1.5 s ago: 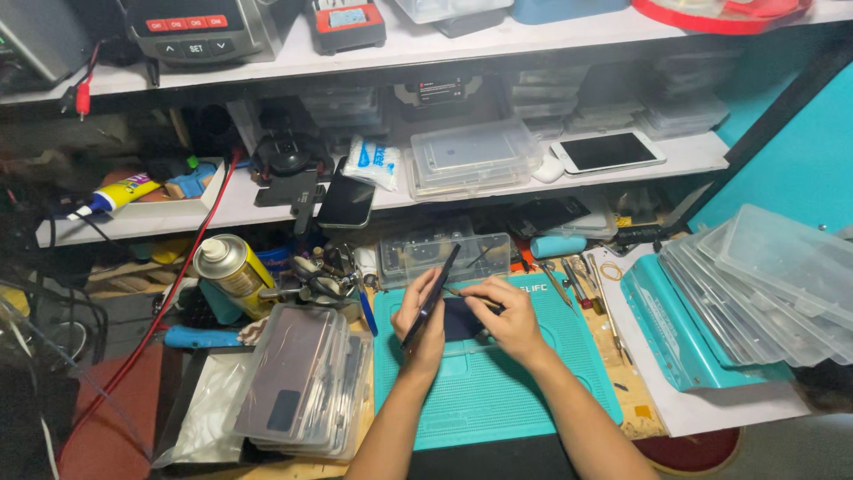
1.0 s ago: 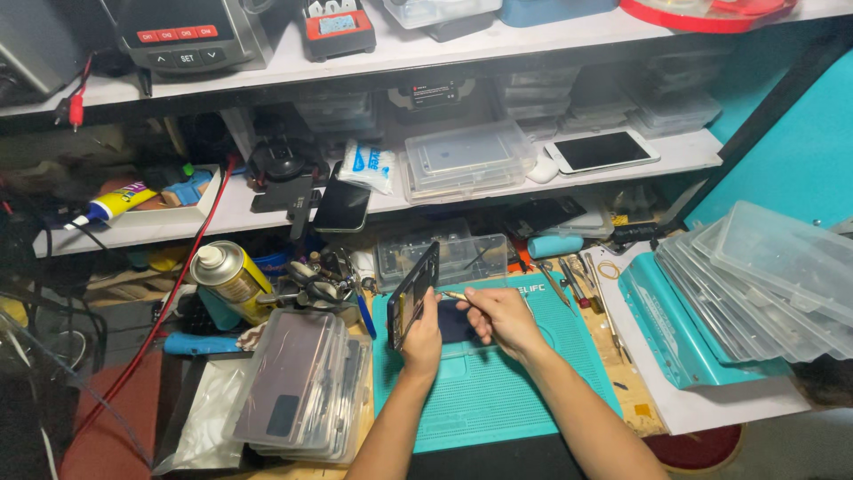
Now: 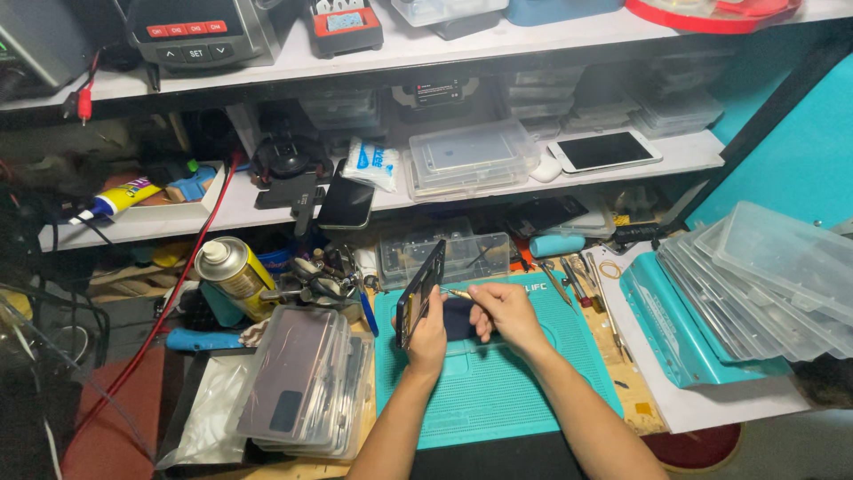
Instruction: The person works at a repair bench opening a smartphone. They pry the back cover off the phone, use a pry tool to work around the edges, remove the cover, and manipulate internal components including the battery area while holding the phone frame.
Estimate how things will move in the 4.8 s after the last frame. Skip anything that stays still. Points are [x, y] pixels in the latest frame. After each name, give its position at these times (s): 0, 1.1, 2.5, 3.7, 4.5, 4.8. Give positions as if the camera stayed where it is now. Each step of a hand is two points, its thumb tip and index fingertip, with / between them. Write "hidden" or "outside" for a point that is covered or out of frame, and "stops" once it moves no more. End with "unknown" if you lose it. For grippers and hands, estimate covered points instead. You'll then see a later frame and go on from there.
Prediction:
opened smartphone with exposed battery: [420, 293] [421, 293] [426, 293] [414, 290] [392, 289] [415, 284]
slim brass screwdriver: [464, 295] [468, 294] [465, 293] [480, 289] [509, 270] [507, 261]
left hand: [437, 291]/[439, 288] [439, 290]/[440, 290] [439, 290]/[439, 285] [438, 291]/[440, 290] [420, 292]/[415, 276] [436, 297]/[438, 285]
right hand: [472, 287]/[468, 304] [472, 295]/[465, 293] [473, 291]/[465, 291] [476, 298]/[481, 283] [502, 269]/[501, 269] [502, 265]/[496, 269]

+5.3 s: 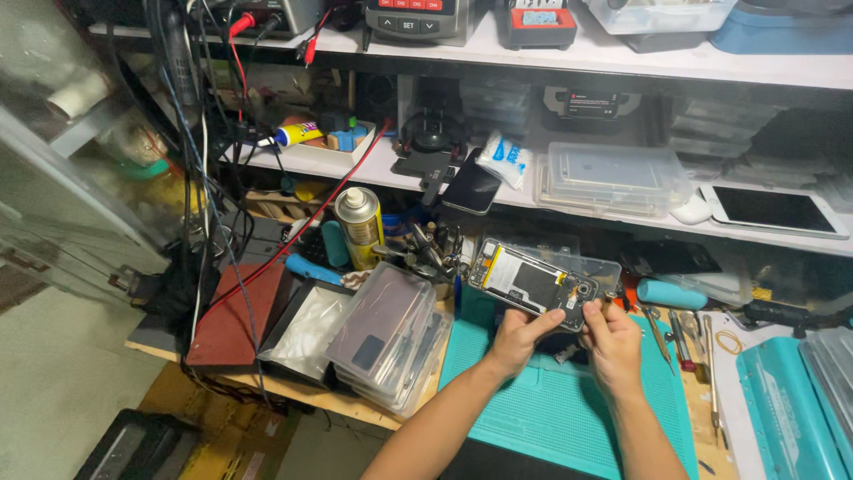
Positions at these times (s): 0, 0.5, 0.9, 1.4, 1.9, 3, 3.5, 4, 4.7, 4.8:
opened smartphone with exposed battery: [533, 284] [498, 284] [473, 275] [485, 281] [529, 315] [518, 300] [514, 300] [503, 290] [499, 288] [491, 283]
slim brass screwdriver: [608, 301] [615, 324] [574, 320] [573, 322] [561, 321] [559, 313] [566, 316] [569, 322] [552, 318] [558, 318]
left hand: [559, 314]/[567, 297] [531, 299]/[543, 294] [510, 287]/[521, 279] [521, 293]/[533, 285] [541, 308]/[543, 284] [534, 295]/[537, 287] [534, 300]/[539, 293] [529, 297]/[536, 292] [525, 297]/[533, 294] [520, 293]/[527, 291]
right hand: [589, 304]/[580, 311] [647, 304]/[614, 314] [572, 322]/[568, 310] [567, 323]/[564, 312] [571, 315]/[555, 325] [572, 301]/[556, 316] [567, 314]/[559, 309] [561, 320]/[556, 309] [560, 315]/[551, 327] [561, 322]/[556, 317]

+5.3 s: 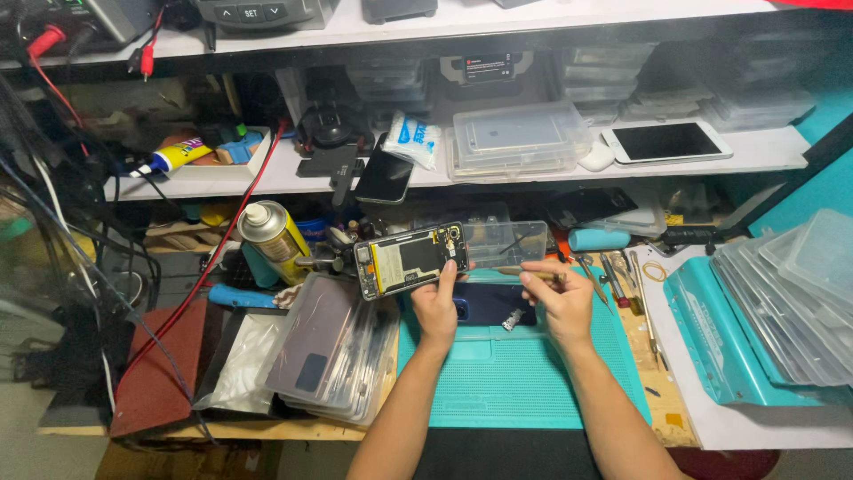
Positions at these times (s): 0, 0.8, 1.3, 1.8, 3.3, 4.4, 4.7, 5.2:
opened smartphone with exposed battery: [412, 260] [448, 278] [460, 280] [410, 269] [444, 274] [438, 273] [447, 275] [450, 277]
slim brass screwdriver: [525, 272] [502, 285] [505, 284] [527, 271] [500, 277] [494, 283] [496, 289] [498, 292]
left hand: [451, 262]/[463, 255] [482, 280]/[484, 277] [486, 283]/[490, 278] [446, 263]/[456, 247] [471, 271]/[479, 259] [476, 278]/[482, 275] [480, 279]/[488, 278] [483, 282]/[488, 282]
right hand: [525, 275]/[524, 268] [495, 285]/[494, 277] [499, 285]/[500, 275] [537, 269]/[525, 266] [509, 273]/[512, 287] [494, 286]/[493, 270] [495, 285]/[494, 273] [493, 290]/[497, 281]

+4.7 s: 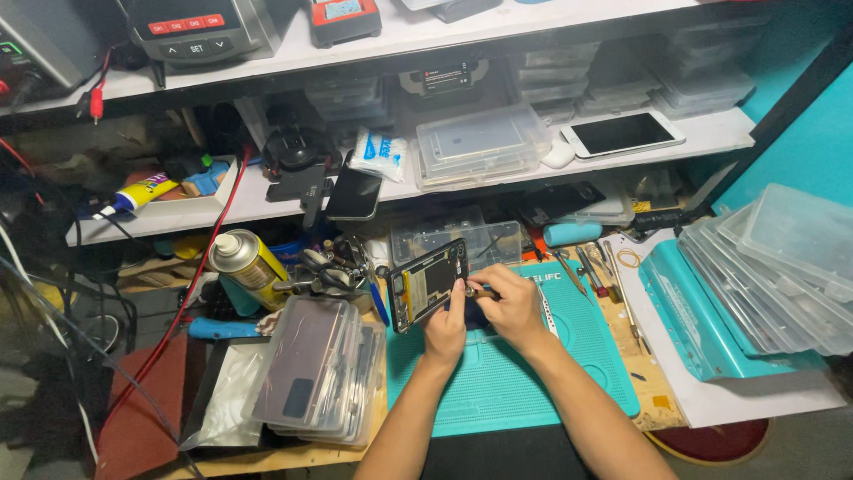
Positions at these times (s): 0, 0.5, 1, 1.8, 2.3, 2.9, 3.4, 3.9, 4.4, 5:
opened smartphone with exposed battery: [428, 284] [432, 285] [438, 288] [436, 285] [446, 282] [400, 271] [451, 265] [456, 263] [441, 271] [440, 271]
slim brass screwdriver: [477, 292] [480, 294] [482, 289] [481, 292] [484, 290] [508, 271] [515, 250] [522, 257] [541, 244] [557, 272]
left hand: [461, 284]/[469, 282] [464, 287]/[469, 286] [467, 288]/[471, 284] [469, 284]/[475, 283] [473, 285]/[473, 271] [437, 267]/[453, 267] [482, 284]/[490, 292] [480, 286]/[488, 289] [453, 274]/[472, 286] [457, 274]/[483, 278]
right hand: [476, 289]/[474, 277] [475, 294]/[478, 284] [475, 291]/[481, 284] [477, 288]/[482, 281] [480, 288]/[486, 280] [499, 274]/[505, 265] [522, 251]/[514, 252] [514, 262]/[513, 260] [542, 240]/[532, 241] [548, 290]/[563, 288]

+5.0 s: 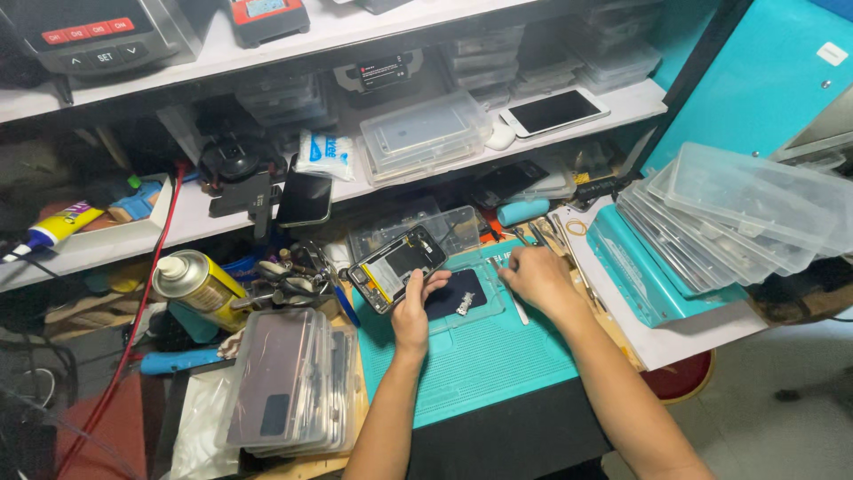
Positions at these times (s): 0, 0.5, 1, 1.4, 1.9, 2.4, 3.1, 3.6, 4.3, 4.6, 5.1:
opened smartphone with exposed battery: [397, 268] [366, 315] [424, 310] [428, 320] [430, 311] [434, 323] [432, 318] [431, 318] [431, 319] [424, 308] [426, 308]
slim brass screwdriver: [509, 250] [526, 272] stops
metal tweezers: hidden [483, 278] [458, 285] [473, 294] [464, 296] [453, 288] [440, 290] [437, 292] [437, 293] [445, 291] [504, 255]
left hand: [414, 268]/[440, 268] [382, 318]/[400, 308] [390, 327]/[397, 301] [416, 305]/[423, 288] [412, 294]/[398, 260] [425, 298]/[402, 269] [426, 292]/[415, 266] [431, 296]/[416, 264] [433, 296]/[419, 266] [418, 289]/[400, 261] [418, 288]/[399, 259]
right hand: [503, 271]/[516, 267] [474, 259]/[460, 275] [443, 285]/[446, 297] [464, 296]/[459, 268] [480, 312]/[450, 290] [468, 289]/[454, 271] [457, 295]/[460, 286] [458, 294]/[460, 287] [470, 292]/[458, 283] [463, 295]/[460, 282] [507, 263]/[518, 261]

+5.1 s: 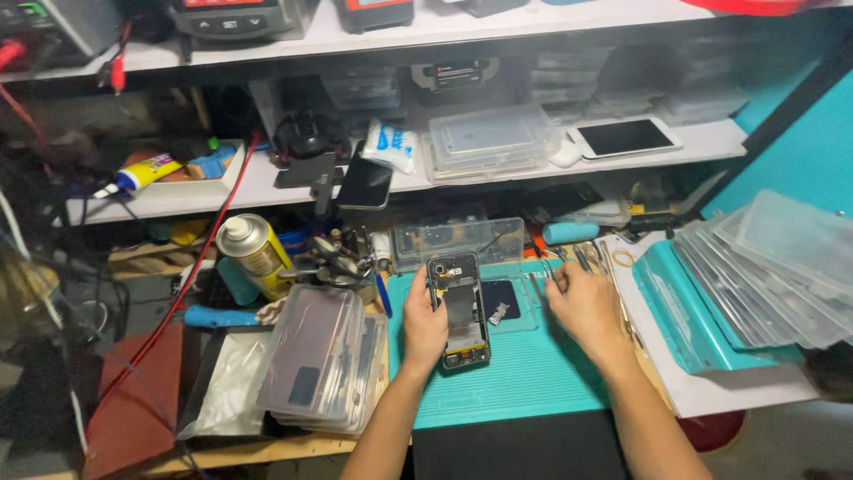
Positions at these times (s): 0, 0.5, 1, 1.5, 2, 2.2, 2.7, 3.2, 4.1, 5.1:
opened smartphone with exposed battery: [458, 312] [505, 316] [498, 316] [463, 309] [448, 299] [441, 296] [440, 298] [442, 298] [458, 311] [462, 309]
slim brass screwdriver: [571, 293] [571, 293] [574, 276] [557, 309] [476, 286] [466, 296] [456, 280] [457, 281] [475, 271] [475, 267]
metal tweezers: [550, 273] [568, 327] [568, 327] [568, 327] hidden hidden hidden hidden hidden hidden
left hand: [454, 291]/[440, 259] [506, 293]/[500, 257] [500, 291]/[493, 258] [452, 286]/[453, 258] [438, 280]/[429, 255] [428, 278]/[414, 255] [431, 287]/[413, 258] [433, 287]/[415, 257] [449, 288]/[435, 260] [453, 286]/[441, 259]
right hand: [547, 282]/[559, 282] [570, 291]/[577, 293] [557, 283]/[566, 281] [550, 284]/[560, 277] [497, 280]/[506, 278] [472, 295]/[487, 289] [471, 278]/[471, 270] [468, 277]/[470, 272] [470, 274]/[473, 263] [472, 267]/[473, 256]

